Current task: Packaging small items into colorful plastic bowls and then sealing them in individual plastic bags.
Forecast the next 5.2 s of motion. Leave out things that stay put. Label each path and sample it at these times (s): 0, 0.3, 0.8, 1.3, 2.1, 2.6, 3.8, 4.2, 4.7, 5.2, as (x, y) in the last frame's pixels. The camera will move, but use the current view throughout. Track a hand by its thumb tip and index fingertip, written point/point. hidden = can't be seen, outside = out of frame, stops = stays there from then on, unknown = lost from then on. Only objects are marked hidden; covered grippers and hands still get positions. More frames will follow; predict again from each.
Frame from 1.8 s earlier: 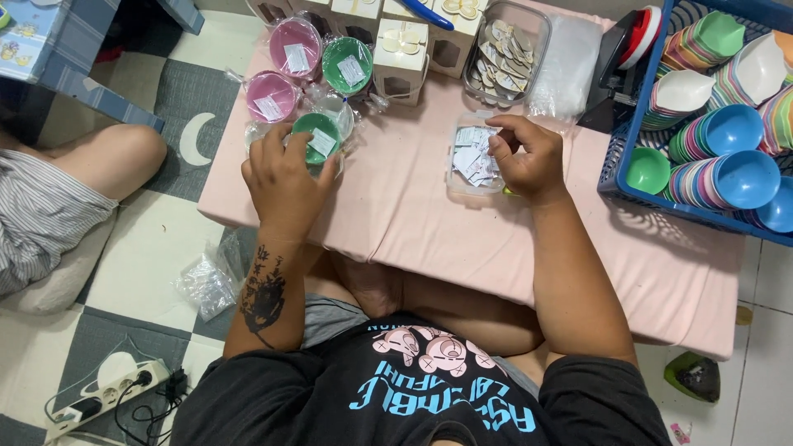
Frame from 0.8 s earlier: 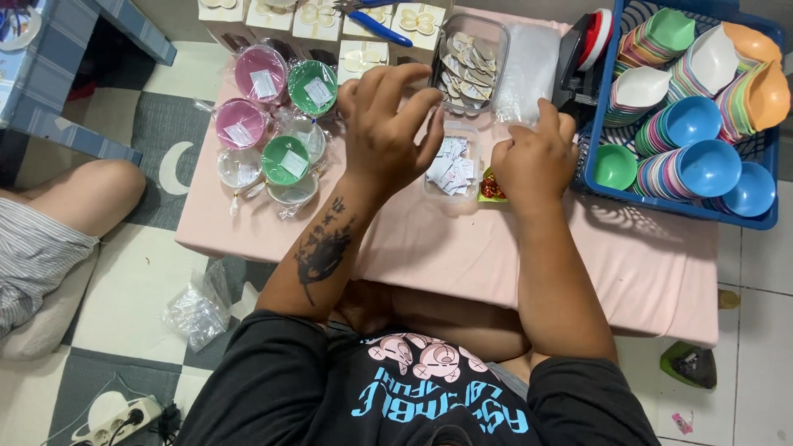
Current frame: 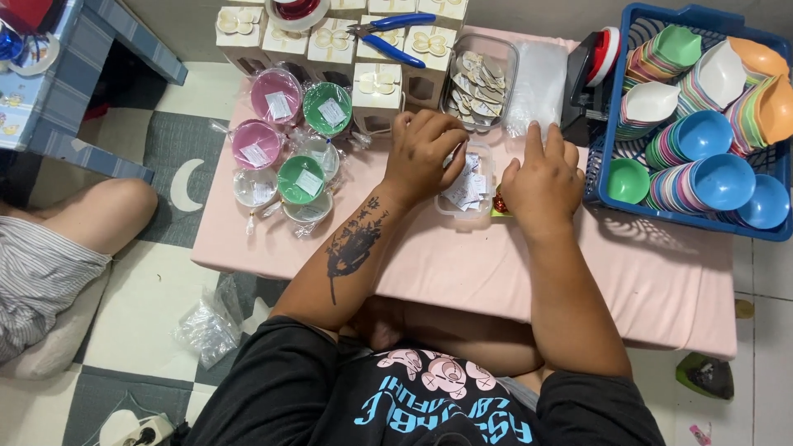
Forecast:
clear plastic bag: hidden hidden hidden hidden (531, 93) (525, 107) (473, 118) (471, 122) (465, 135) (452, 131)
left hand: (464, 141)/(465, 139) (467, 147)/(467, 145) (465, 147)/(466, 144) (464, 148)/(465, 144) (468, 148)/(470, 138) (470, 138)/(465, 106) (438, 114)/(447, 107) (434, 116)/(447, 106) (441, 125)/(448, 118) (436, 117)/(443, 80)
right hand: (516, 165)/(535, 128) (519, 146)/(533, 114) (524, 138)/(526, 137) (524, 146)/(522, 145) (537, 126)/(532, 131) (542, 125)/(536, 126) (516, 125)/(511, 119) (508, 132)/(504, 125) (489, 162)/(468, 140) (451, 178)/(438, 149)

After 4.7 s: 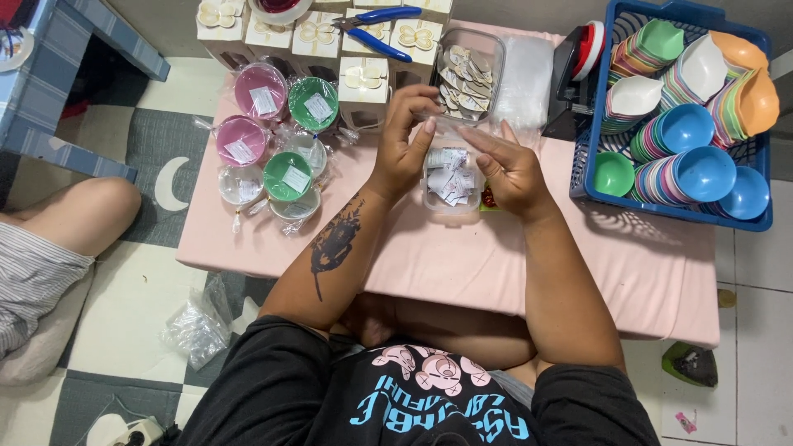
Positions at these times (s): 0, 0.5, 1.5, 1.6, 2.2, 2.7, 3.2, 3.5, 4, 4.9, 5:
small green plastic bowl: (612, 173) (612, 173) (612, 173) (612, 173) (612, 173) (612, 173) (614, 172) (615, 171) (617, 170) (480, 151) (473, 149)
clear plastic bag: (456, 129) (443, 125) (431, 114) (427, 114) (420, 117) (412, 116) (421, 116) (426, 117) (424, 117) (416, 119) (415, 118)
left hand: (432, 119)/(439, 113) (426, 112)/(433, 74) (414, 112)/(438, 74) (437, 131)/(448, 77) (439, 142)/(446, 81) (424, 115)/(431, 78) (441, 124)/(442, 83) (447, 127)/(451, 87) (440, 125)/(448, 88) (450, 146)/(435, 78) (453, 149)/(437, 82)
right hand: (480, 156)/(460, 134) (443, 173)/(429, 144) (434, 183)/(424, 148) (427, 189)/(427, 139) (420, 197)/(429, 138) (477, 173)/(461, 153) (611, 129)/(609, 113) (640, 152)/(629, 146) (641, 131)/(632, 137) (509, 150)/(505, 157) (501, 146)/(496, 155)

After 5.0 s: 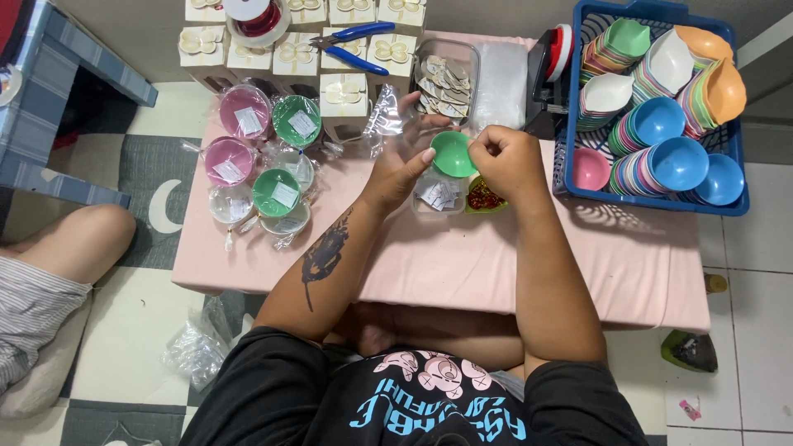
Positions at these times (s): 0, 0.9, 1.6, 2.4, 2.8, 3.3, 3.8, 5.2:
small green plastic bowl: (454, 154) (435, 130) (422, 131) (424, 139) (399, 115) (404, 118) (382, 108) (408, 115)
clear plastic bag: (394, 128) (419, 123) (418, 129) (420, 135) (396, 118) (399, 121) (383, 117) (404, 120)
small white paper label: hidden hidden hidden hidden hidden hidden (467, 143) (434, 125)
left hand: (433, 155)/(413, 92) (409, 128)/(416, 103) (425, 133)/(430, 129) (449, 183)/(427, 95) (432, 146)/(396, 78) (434, 148)/(404, 82) (404, 129)/(387, 79) (428, 135)/(430, 122)
right hand: (479, 149)/(476, 158) (476, 133)/(468, 131) (465, 153)/(461, 165) (467, 143)/(459, 153) (438, 168)/(447, 167) (433, 188)/(446, 185) (468, 147)/(469, 136) (443, 155)/(441, 126)

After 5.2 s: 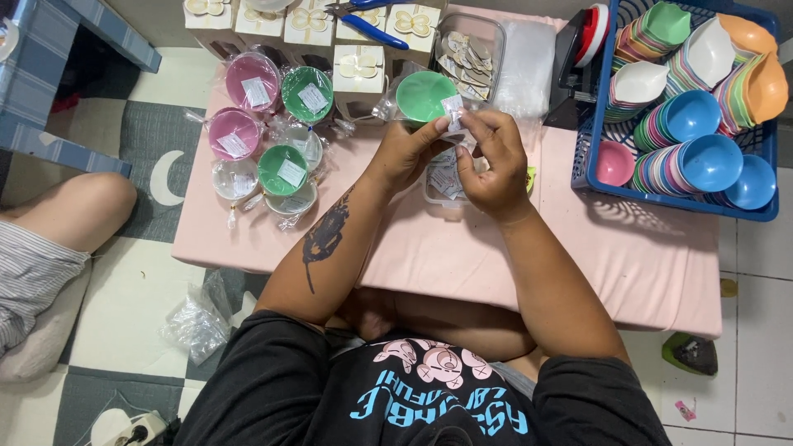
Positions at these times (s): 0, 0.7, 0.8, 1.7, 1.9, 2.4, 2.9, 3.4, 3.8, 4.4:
small green plastic bowl: (425, 98) (426, 97) (426, 98) (429, 100) (431, 101) (446, 107) (455, 112) (462, 119) (464, 117) (450, 133)
clear plastic bag: (421, 103) (423, 102) (423, 103) (425, 105) (427, 105) (440, 107) (453, 108) (460, 116) (461, 117) (462, 136)
small white paper label: (454, 110) (457, 108) (456, 108) (439, 108) (431, 112) (445, 116) (457, 112) (462, 115) (461, 112) hidden
left hand: (445, 120)/(448, 106) (446, 121)/(446, 104) (445, 122)/(446, 105) (448, 126)/(449, 107) (454, 131)/(453, 110) (457, 154)/(443, 74) (449, 125)/(431, 65) (453, 132)/(431, 66) (453, 132)/(432, 66) (475, 159)/(463, 88)
right hand: (461, 143)/(461, 111) (468, 137)/(467, 119) (466, 137)/(466, 117) (456, 144)/(461, 115) (455, 143)/(462, 114) (488, 130)/(484, 119) (508, 114)/(504, 116) (486, 129)/(491, 117) (493, 119)/(494, 114) (478, 131)/(480, 130)

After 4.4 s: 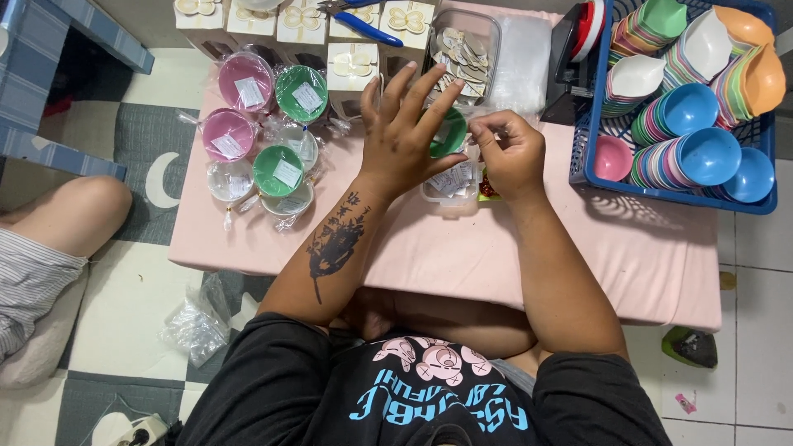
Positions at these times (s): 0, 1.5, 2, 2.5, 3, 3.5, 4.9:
small green plastic bowl: (446, 131) (438, 136) (433, 136) (435, 140) (436, 140) (428, 150) (435, 143)
clear plastic bag: (458, 134) (456, 140) (455, 139) (447, 145) (448, 145) (434, 152) (443, 147)
left hand: (472, 157)/(459, 85) (443, 143)/(446, 127) (443, 147)/(442, 130) (446, 147)/(448, 132) (445, 148)/(441, 140) (438, 159)/(436, 148) (445, 150)/(440, 137)
right hand: (474, 128)/(476, 127) (474, 128)/(476, 124) (481, 131)/(492, 109) (455, 148)/(454, 142) (458, 145)/(458, 141) (457, 152)/(435, 158) (453, 141)/(450, 141)

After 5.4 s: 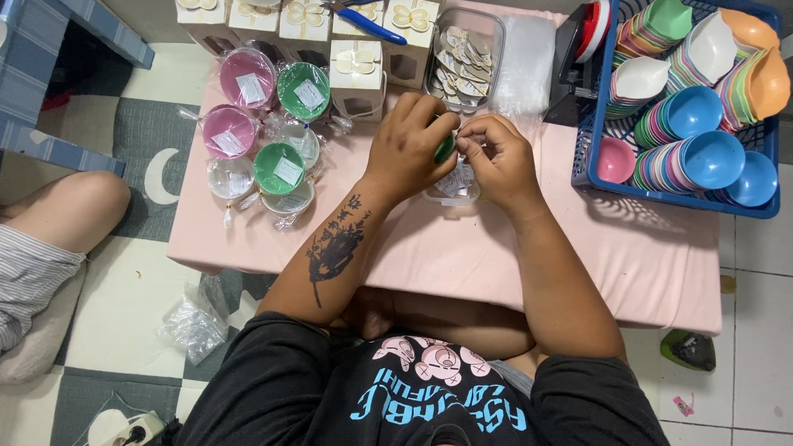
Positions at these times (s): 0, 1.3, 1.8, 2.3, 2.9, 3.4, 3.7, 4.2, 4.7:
small green plastic bowl: (440, 141) (445, 118) (439, 128) (445, 134) (441, 128) (449, 138) (435, 162) (428, 173) (428, 172)
clear plastic bag: (447, 142) (451, 120) (444, 130) (450, 134) (451, 128) (455, 137) (440, 159) (436, 167) (436, 167)
left hand: (453, 142)/(451, 129) (456, 124)/(456, 102) (457, 128)/(449, 103) (462, 152)/(465, 117) (457, 133)/(460, 122) (462, 148)/(467, 120) (445, 117)/(459, 119) (450, 175)/(448, 159) (448, 165)/(454, 162)
right hand: (461, 135)/(460, 134) (478, 132)/(483, 124) (468, 138)/(467, 143) (474, 131)/(477, 132) (472, 127)/(477, 127) (483, 126)/(486, 125) (465, 146)/(466, 150) (457, 153)/(460, 154) (466, 146)/(469, 139)

